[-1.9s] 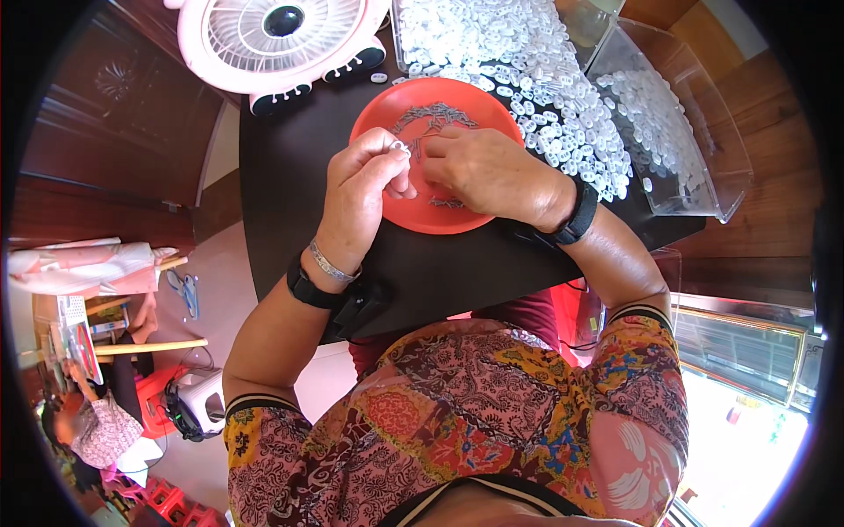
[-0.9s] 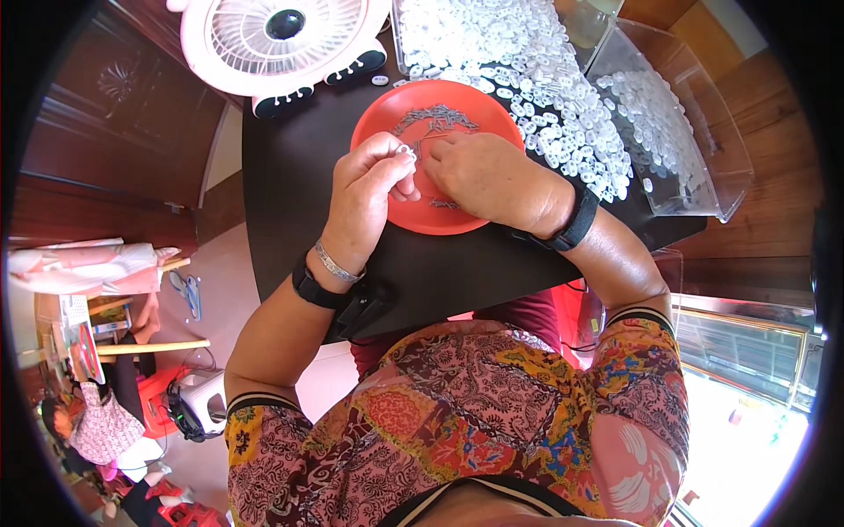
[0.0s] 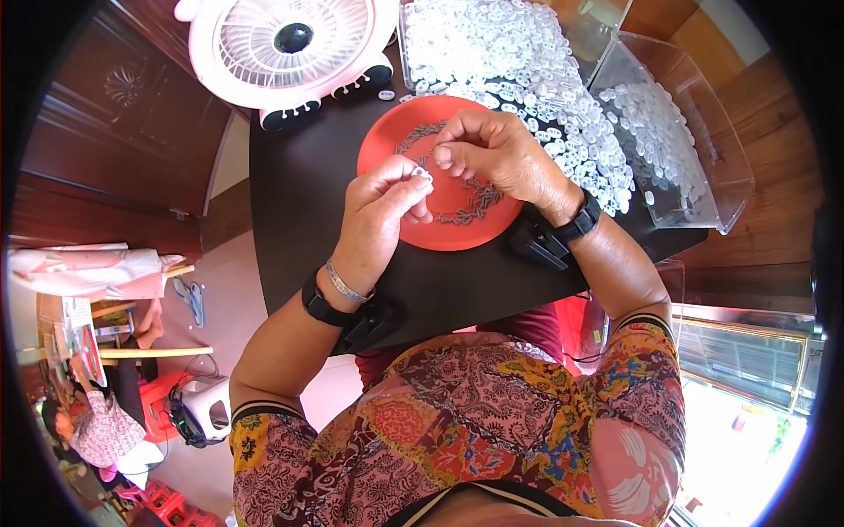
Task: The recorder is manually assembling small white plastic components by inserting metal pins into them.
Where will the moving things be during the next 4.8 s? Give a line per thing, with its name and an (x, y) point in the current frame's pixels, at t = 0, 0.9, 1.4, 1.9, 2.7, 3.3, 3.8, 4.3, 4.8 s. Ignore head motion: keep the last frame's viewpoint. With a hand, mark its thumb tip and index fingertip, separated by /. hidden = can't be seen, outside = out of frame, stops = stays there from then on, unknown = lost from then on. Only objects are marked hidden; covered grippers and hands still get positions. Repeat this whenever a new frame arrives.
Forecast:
white oval plastic cover: hidden hidden hidden hidden hidden hidden (478, 111) (433, 158) (433, 157)
small metal pin: (427, 158) (421, 166) (421, 166) (421, 166) (416, 174) hidden hidden hidden hidden
right hand: (444, 151)/(441, 156) (431, 161)/(427, 174) (430, 165)/(428, 174) (431, 166)/(429, 172) (426, 177)/(437, 184) (524, 116)/(528, 116) (480, 111)/(468, 102) (443, 162)/(440, 153) (444, 154)/(435, 147)

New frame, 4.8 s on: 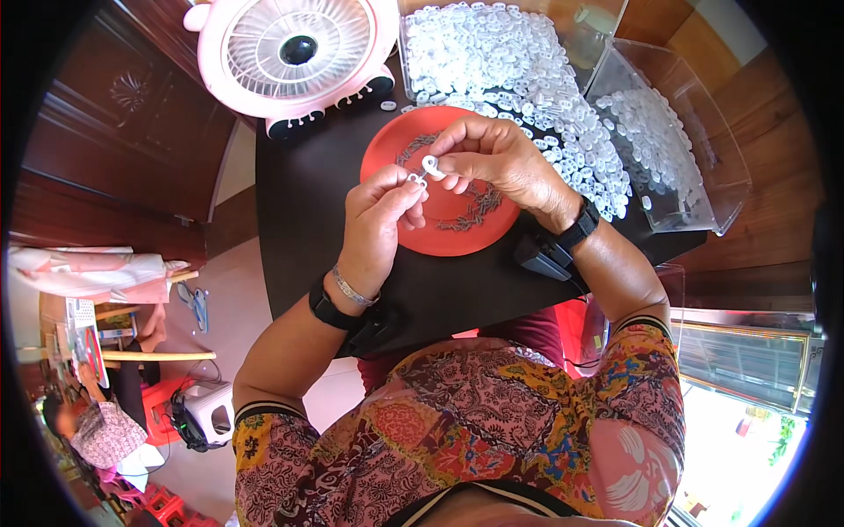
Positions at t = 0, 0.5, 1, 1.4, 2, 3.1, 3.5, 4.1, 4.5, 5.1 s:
small white plastic two-hole piece: (417, 180) (418, 182) (420, 185) (422, 186) (422, 188) (418, 186) (421, 186) (419, 179) (419, 189) (429, 192)
white oval plastic cover: (433, 166) (432, 168) (433, 169) (432, 170) (432, 173) (434, 174) (429, 179) (423, 173) (419, 181) (429, 187)
left hand: (409, 184)/(422, 196) (411, 185)/(421, 199) (412, 187)/(423, 201) (415, 189)/(425, 204) (416, 190)/(425, 206) (414, 187)/(421, 206) (417, 187)/(423, 206) (408, 184)/(428, 187) (405, 179)/(430, 183) (407, 183)/(437, 182)
right hand: (443, 163)/(434, 156) (443, 167)/(435, 158) (444, 171)/(433, 158) (442, 172)/(433, 159) (441, 169)/(433, 165) (443, 171)/(434, 164) (441, 180)/(430, 171) (429, 197)/(421, 176) (427, 203)/(421, 172) (425, 207)/(413, 171)

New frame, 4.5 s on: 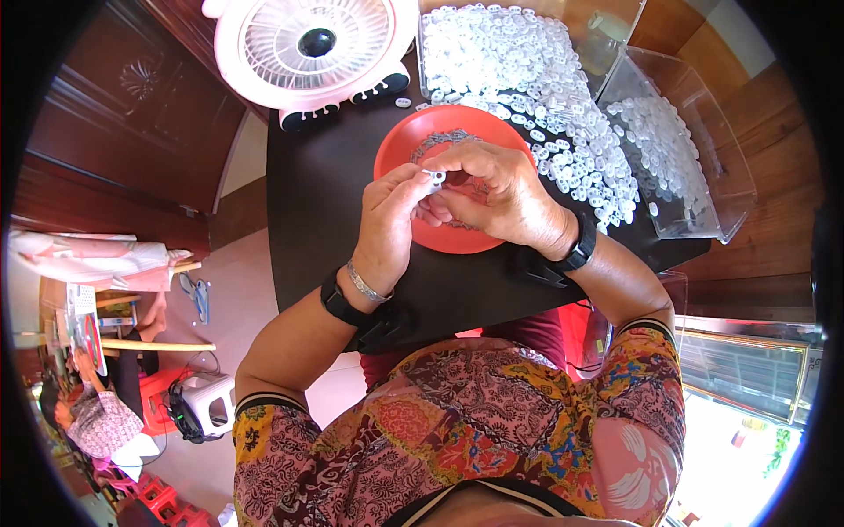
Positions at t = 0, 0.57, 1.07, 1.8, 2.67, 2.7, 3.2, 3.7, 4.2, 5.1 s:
white oval plastic cover: (434, 178) (444, 184) (442, 182) (440, 184) (433, 180) (434, 180) (434, 181) (413, 169) (423, 172) (428, 179)
left hand: (420, 175)/(444, 181) (422, 180)/(451, 180) (422, 182)/(444, 187) (425, 183)/(430, 202) (423, 185)/(431, 197) (424, 185)/(431, 198) (427, 183)/(433, 198) (405, 168)/(418, 183) (416, 172)/(425, 191) (418, 183)/(425, 201)
right hand: (441, 200)/(437, 169) (438, 204)/(429, 168) (437, 211)/(432, 175) (433, 218)/(432, 178) (437, 204)/(444, 202) (438, 204)/(444, 203) (440, 201)/(447, 205) (438, 205)/(442, 207) (439, 201)/(445, 204) (435, 202)/(435, 181)

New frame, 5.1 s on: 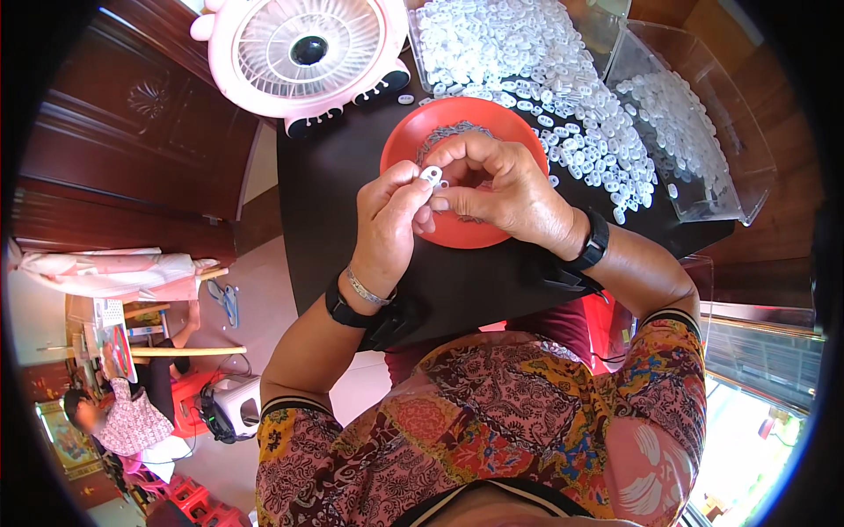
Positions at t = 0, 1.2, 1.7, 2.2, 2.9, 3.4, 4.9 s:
small white plastic two-hole piece: (439, 184) (441, 179) (440, 188) (445, 187) (443, 187) (463, 227) (465, 440)
white oval plastic cover: (430, 175) (429, 173) (432, 182) (434, 181) (435, 181) (455, 218) (461, 437)
left hand: (420, 179)/(430, 198) (417, 180)/(431, 196) (420, 189)/(421, 212) (421, 187)/(427, 207) (419, 178)/(434, 195) (430, 218)/(457, 221) (436, 447)/(459, 441)
right hand: (438, 198)/(436, 177) (442, 192)/(431, 171) (442, 200)/(425, 180) (445, 207)/(425, 175) (444, 208)/(422, 177) (464, 258)/(443, 215) (461, 436)/(451, 425)

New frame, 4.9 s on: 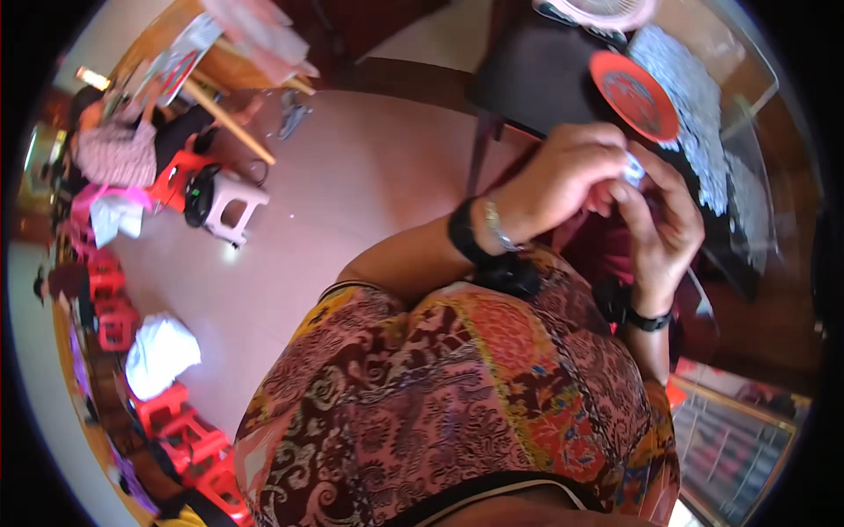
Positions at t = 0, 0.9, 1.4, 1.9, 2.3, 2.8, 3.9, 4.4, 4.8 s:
small white plastic two-hole piece: (632, 175) (634, 164) (632, 152) (628, 152) (621, 150) hidden hidden hidden hidden
white oval plastic cover: (633, 167) (636, 158) (632, 146) (627, 149) (621, 148) hidden hidden hidden hidden
small white plastic two-hole piece: hidden hidden hidden hidden hidden hidden (681, 162) (633, 146) (632, 124)
left hand: (620, 154)/(620, 181) (629, 144)/(625, 163) (625, 134)/(622, 151) (622, 136)/(615, 156) (608, 135)/(606, 154) (603, 122)/(598, 144) (603, 133)/(602, 149) (630, 141)/(624, 152) (610, 110)/(614, 124)
right hand: (616, 185)/(632, 150) (629, 173)/(642, 150) (631, 160)/(641, 140) (624, 159)/(638, 145) (618, 154)/(632, 143) (751, 160)/(759, 159) (687, 167)/(688, 160) (638, 139)/(636, 132) (632, 126)/(635, 120)

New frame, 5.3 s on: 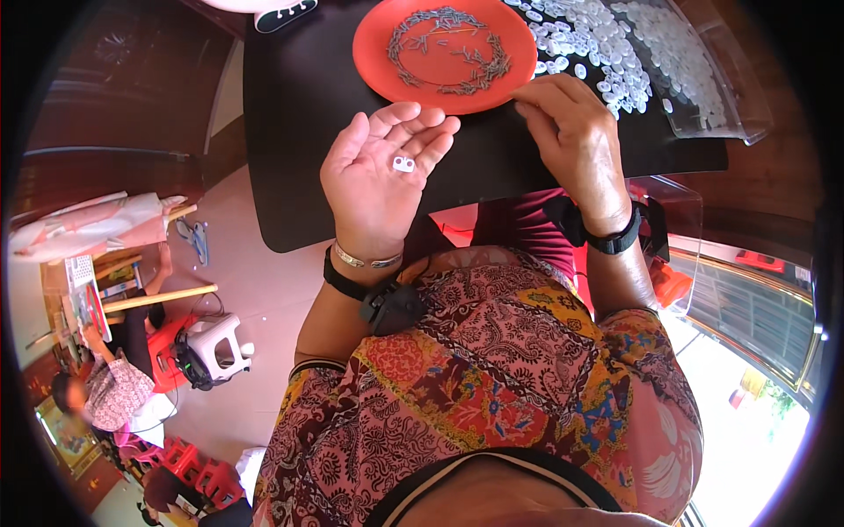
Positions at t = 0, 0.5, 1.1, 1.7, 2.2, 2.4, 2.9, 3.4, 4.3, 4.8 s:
small white plastic two-hole piece: (404, 165) (420, 168) (433, 135) (421, 151) (427, 151) (429, 150) (432, 147) (453, 156) stops
small metal pin: hidden hidden hidden hidden hidden hidden (447, 33) (458, 150) (463, 158) (455, 159)
left hand: (358, 116)/(410, 107) (377, 119)/(451, 115) (415, 137)/(446, 139) (416, 152)/(428, 166) (421, 152)/(431, 168) (424, 152)/(432, 167) (428, 148)/(435, 164) (450, 158)/(456, 173) unknown
right hand: (525, 111)/(518, 101) (435, 175)/(430, 164) (449, 144)/(463, 132) (470, 118)/(469, 108) (462, 48)/(461, 48) (461, 45)/(461, 45) (464, 39)/(456, 33) (471, 138)/(466, 146) (473, 150)/(474, 155) (466, 152)/(471, 155)

